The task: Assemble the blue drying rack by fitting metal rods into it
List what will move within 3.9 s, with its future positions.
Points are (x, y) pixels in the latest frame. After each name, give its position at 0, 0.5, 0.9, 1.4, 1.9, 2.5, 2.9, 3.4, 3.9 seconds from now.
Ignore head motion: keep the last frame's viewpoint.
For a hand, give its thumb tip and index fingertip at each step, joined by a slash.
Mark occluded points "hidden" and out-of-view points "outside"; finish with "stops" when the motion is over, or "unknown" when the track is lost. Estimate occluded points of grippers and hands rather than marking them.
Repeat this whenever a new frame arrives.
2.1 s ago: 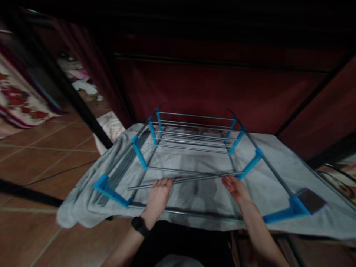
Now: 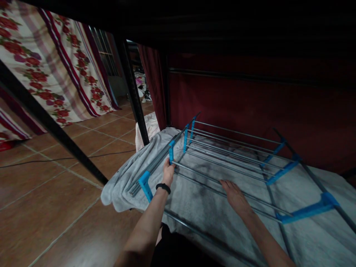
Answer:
gray metal rod: (214, 183) (213, 182) (213, 183) (220, 183) stops
left hand: (175, 164)/(174, 162) (175, 168)/(175, 163) (175, 168)/(176, 164) (183, 177)/(182, 170) (210, 187)/(212, 186) stops
right hand: (231, 192)/(220, 183) (231, 191)/(220, 182) (230, 192)/(218, 183) (238, 203)/(232, 191) (280, 226)/(287, 217) (279, 224)/(287, 217) (279, 224)/(286, 218) (278, 224)/(284, 217) (278, 223)/(283, 217)

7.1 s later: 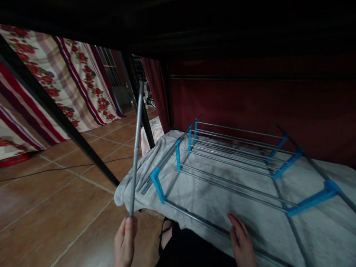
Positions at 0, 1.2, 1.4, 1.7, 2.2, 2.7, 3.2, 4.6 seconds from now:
gray metal rod: (135, 159) (230, 207) (231, 205) (230, 200) (224, 188) (224, 183) (225, 181) (225, 178)
left hand: (132, 224)/(135, 229) (207, 203)/(208, 199) (210, 203)/(208, 197) (203, 194)/(207, 195) (205, 188)/(207, 185) (209, 185)/(209, 181) (209, 181)/(210, 178) (207, 177)/(213, 175)
right hand: (232, 229)/(228, 217) (271, 222)/(271, 221) (274, 220)/(274, 220) (274, 214)/(275, 214) (273, 199)/(273, 198) (278, 189)/(278, 190) (278, 188)/(278, 188) (237, 186)/(233, 179)

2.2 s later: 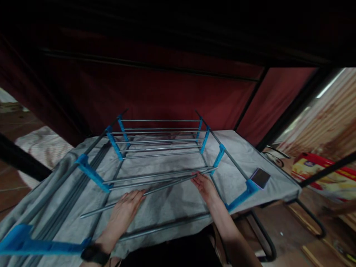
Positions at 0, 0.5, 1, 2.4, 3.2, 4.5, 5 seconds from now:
gray metal rod: (161, 188) (159, 183) (160, 180) (162, 177) (162, 172) (161, 171) (157, 170)
left hand: (141, 199)/(145, 194) (144, 194)/(145, 189) (144, 190)/(146, 185) (141, 186)/(149, 180) (99, 180)/(86, 176) (101, 178)/(97, 171) unknown
right hand: (198, 175)/(198, 175) (199, 166)/(200, 166) (199, 165)/(200, 165) (172, 179)/(168, 174) (173, 174)/(169, 170) (124, 178)/(115, 174) (94, 182)/(97, 180)

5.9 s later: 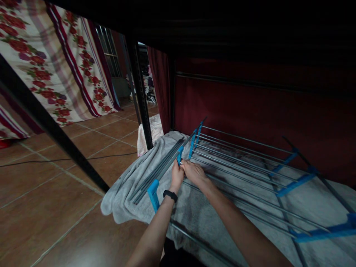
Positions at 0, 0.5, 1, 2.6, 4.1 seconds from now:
gray metal rod: (233, 188) (233, 189) (233, 189) (240, 190) (240, 190)
left hand: (182, 167)/(182, 160) (182, 168)/(182, 161) (182, 167)/(182, 160) (178, 181)/(180, 177) (182, 181)/(180, 175)
right hand: (182, 166)/(181, 165) (182, 167)/(182, 167) (182, 167)/(182, 167) (207, 193)/(203, 191) (227, 234)/(223, 220)

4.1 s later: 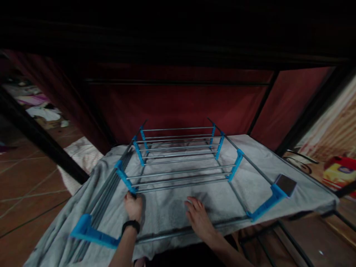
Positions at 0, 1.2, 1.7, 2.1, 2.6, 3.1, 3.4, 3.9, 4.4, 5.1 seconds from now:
gray metal rod: hidden hidden (111, 194) (8, 238) (216, 226) (199, 229) (198, 225) (198, 221) (196, 217) (193, 217)
left hand: (140, 195)/(137, 191) (97, 242)/(99, 235) (101, 242)/(106, 240) outside outside (157, 257)/(158, 254) (177, 238)/(178, 238) (178, 229)/(179, 229) (178, 226)/(182, 222) (179, 230)/(179, 224)
right hand: (190, 212)/(185, 204) (209, 230)/(200, 223) (209, 230)/(200, 224) (209, 232)/(200, 224) (212, 231)/(209, 216) (229, 215)/(228, 214) (229, 212)/(227, 211) (229, 209)/(228, 211) (227, 207)/(227, 206) (233, 198)/(232, 198)

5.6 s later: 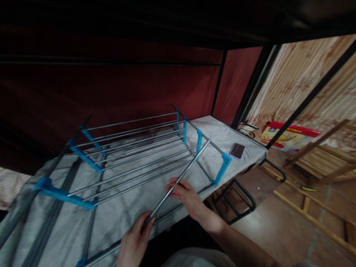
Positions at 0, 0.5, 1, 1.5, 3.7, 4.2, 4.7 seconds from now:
gray metal rod: (170, 191) (155, 144) (125, 213) (158, 215) (165, 201) (160, 202) (158, 202)
left hand: (152, 220)/(152, 214) (142, 222)/(140, 212) (144, 241)/(154, 225) (145, 230)/(154, 215) (138, 222)/(144, 217) (137, 219)/(142, 216) (134, 220)/(142, 214)
right hand: (175, 184)/(172, 182) (151, 169)/(144, 161) (147, 205)/(139, 201) (168, 211)/(162, 210) unknown

